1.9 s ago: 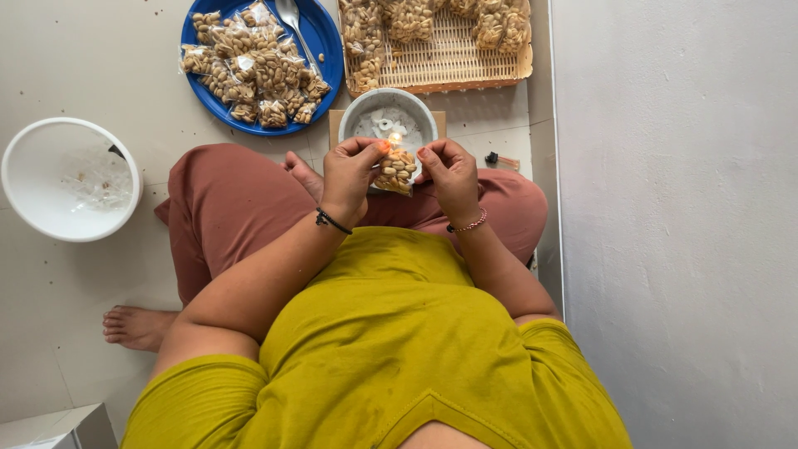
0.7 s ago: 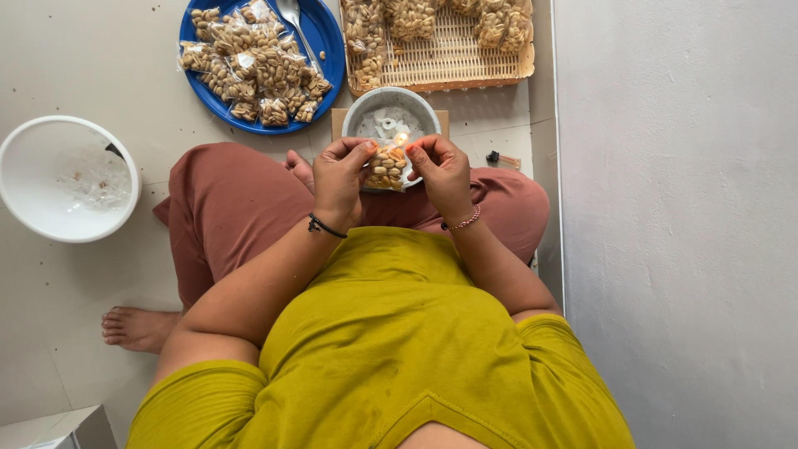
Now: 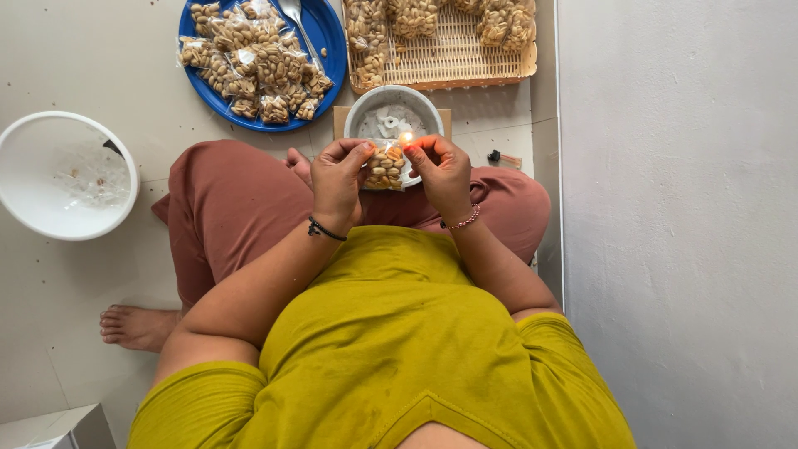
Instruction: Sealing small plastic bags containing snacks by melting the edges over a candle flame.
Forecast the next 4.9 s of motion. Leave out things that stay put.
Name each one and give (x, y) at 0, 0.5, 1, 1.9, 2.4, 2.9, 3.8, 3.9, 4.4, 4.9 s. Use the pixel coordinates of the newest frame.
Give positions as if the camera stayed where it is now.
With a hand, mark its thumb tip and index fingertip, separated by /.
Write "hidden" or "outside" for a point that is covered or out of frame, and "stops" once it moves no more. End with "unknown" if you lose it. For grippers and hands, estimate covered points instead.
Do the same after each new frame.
small clear bag of peanuts: (385, 166) (386, 167) (387, 168) (404, 183) (404, 188) (400, 181) (287, 108) (278, 95) (279, 68) (279, 68)
left hand: (371, 144)/(368, 145) (368, 145)/(366, 146) (371, 145)/(368, 146) (400, 164)/(396, 161) (409, 172)/(404, 163) (393, 167)/(393, 161) (291, 114)/(273, 95) (277, 103)/(260, 88) (252, 113)/(257, 101) (226, 116)/(254, 106)
right hand: (404, 147)/(409, 151) (401, 147)/(409, 150) (403, 146)/(409, 151) (414, 165)/(415, 165) (409, 169)/(408, 170) (417, 164)/(415, 169) (475, 133)/(469, 132) (469, 133)/(465, 133) (483, 77)/(481, 70) (491, 30)/(489, 23)

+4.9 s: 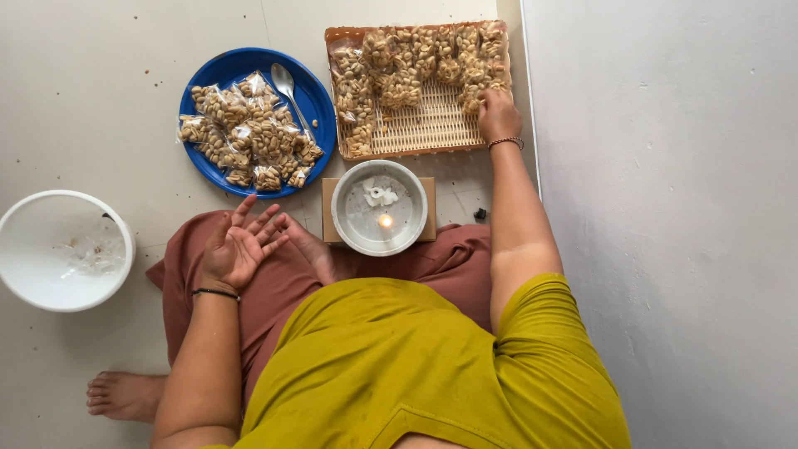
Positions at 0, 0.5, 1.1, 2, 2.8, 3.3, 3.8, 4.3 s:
small clear bag of peanuts: (475, 100) (471, 125) (484, 232) (388, 353) (388, 360) (384, 357) (386, 353) (389, 348)
left hand: (224, 211)/(251, 195) (230, 217)/(255, 201) (242, 233)/(263, 217) (397, 360)/(406, 311) (392, 334)/(394, 318) (391, 327)/(390, 318) (392, 329)/(392, 325) (388, 315)/(389, 307)
right hand: (481, 106)/(479, 100) (476, 131)/(477, 127) (495, 222)/(495, 224) (396, 345)/(393, 343) (399, 344)/(399, 341) (401, 340)/(399, 332) (400, 331)/(398, 327) (406, 328)/(406, 330)

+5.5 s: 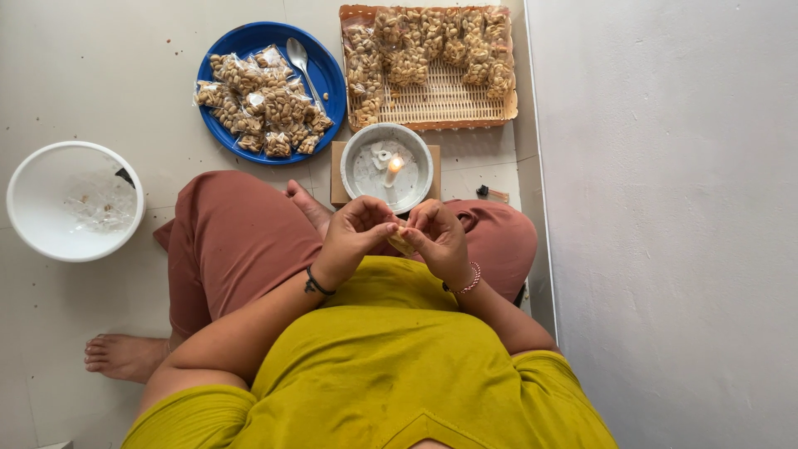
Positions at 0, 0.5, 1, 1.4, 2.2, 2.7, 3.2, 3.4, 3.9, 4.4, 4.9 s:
left hand: (395, 225)/(391, 212) (389, 218)/(385, 217) (390, 225)/(382, 218) (379, 207)/(378, 215) (390, 221)/(393, 222) (390, 226)/(395, 222) (398, 232)/(402, 225) (395, 228)/(401, 218) (395, 212)/(404, 204) (395, 216)/(406, 211) (398, 220)/(396, 222)
right hand: (401, 228)/(416, 232) (407, 226)/(412, 218) (409, 220)/(412, 221) (408, 222)/(412, 230) (396, 233)/(401, 219) (406, 229)/(417, 229) (405, 232)/(410, 229) (407, 231)/(411, 227) (416, 215)/(417, 209) (422, 218)/(418, 215) (412, 225)/(411, 231)

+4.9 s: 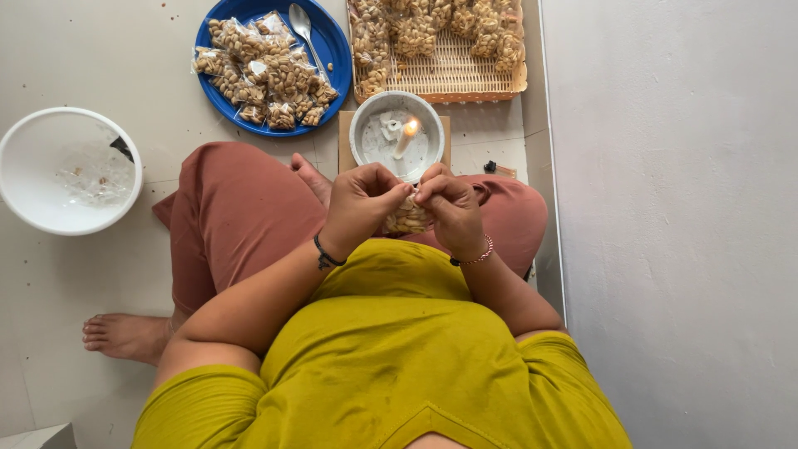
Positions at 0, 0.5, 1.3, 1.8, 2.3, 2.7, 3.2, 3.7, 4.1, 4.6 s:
small clear bag of peanuts: (408, 216) (408, 211) (410, 199) (407, 193) (411, 187) stops
left hand: (404, 190)/(402, 191) (405, 193)/(404, 195) (404, 188)/(409, 182) (402, 177)/(402, 175) (401, 171)/(403, 166) (399, 171)/(400, 166) stops
right hand: (419, 195)/(417, 201) (409, 193)/(409, 193) (421, 187)/(417, 189) (424, 178)/(421, 182) (430, 171)/(426, 173) (428, 171)/(425, 175) (428, 172)/(423, 176) (428, 175)/(423, 179) (429, 174)/(424, 178) (423, 171)/(419, 176)

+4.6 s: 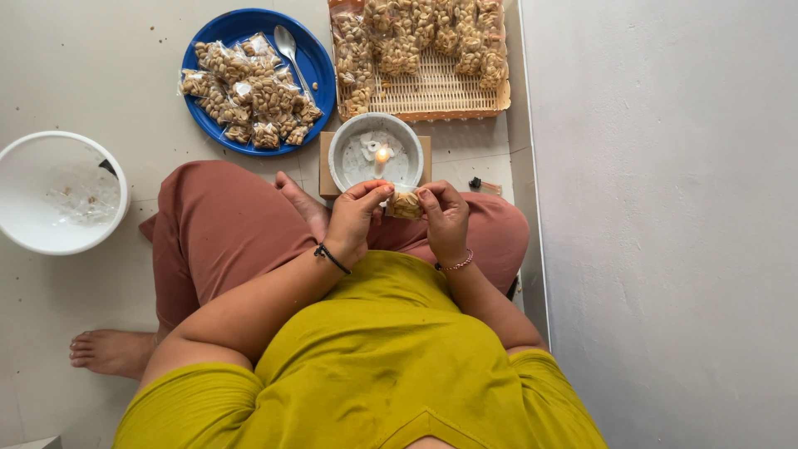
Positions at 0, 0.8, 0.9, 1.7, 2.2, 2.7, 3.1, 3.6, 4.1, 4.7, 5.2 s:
small clear bag of peanuts: (404, 203) (399, 202) (398, 202) (401, 192) (399, 187) (400, 182) (400, 180) (395, 177) (392, 176) stops
left hand: (393, 187)/(390, 183) (389, 187)/(386, 183) (388, 188)/(385, 185) (392, 175)/(387, 173) (393, 167)/(387, 163) (392, 163)/(386, 162) (391, 161)/(383, 160) (386, 160)/(381, 159) (381, 159)/(375, 158) stops
right hand: (418, 190)/(414, 194) (413, 189)/(410, 194) (411, 188)/(408, 193) (420, 178)/(413, 182) (417, 171)/(411, 175) (418, 165)/(414, 170) (419, 164)/(415, 169) (416, 162)/(411, 167) (413, 161)/(408, 165) (407, 159)/(404, 163) (405, 159)/(404, 164)

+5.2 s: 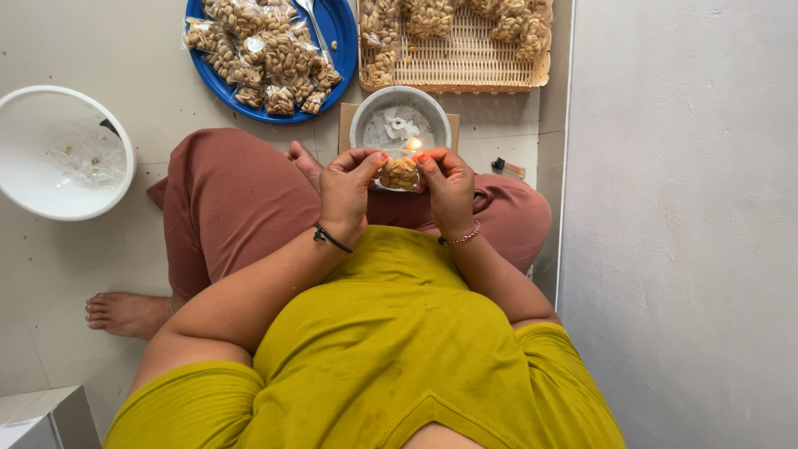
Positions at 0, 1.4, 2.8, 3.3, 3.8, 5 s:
small clear bag of peanuts: (399, 172) (403, 168) (397, 165) (402, 171) (407, 209) (390, 213)
left hand: (387, 155)/(382, 152) (391, 151)/(387, 149) (383, 150)/(379, 147) (393, 157)/(389, 152) (409, 196)/(405, 190) (405, 226)/(402, 194)
right hand: (420, 155)/(418, 160) (428, 151)/(426, 156) (419, 150)/(419, 155) (427, 160)/(424, 166) (413, 194)/(412, 195) (394, 222)/(398, 207)

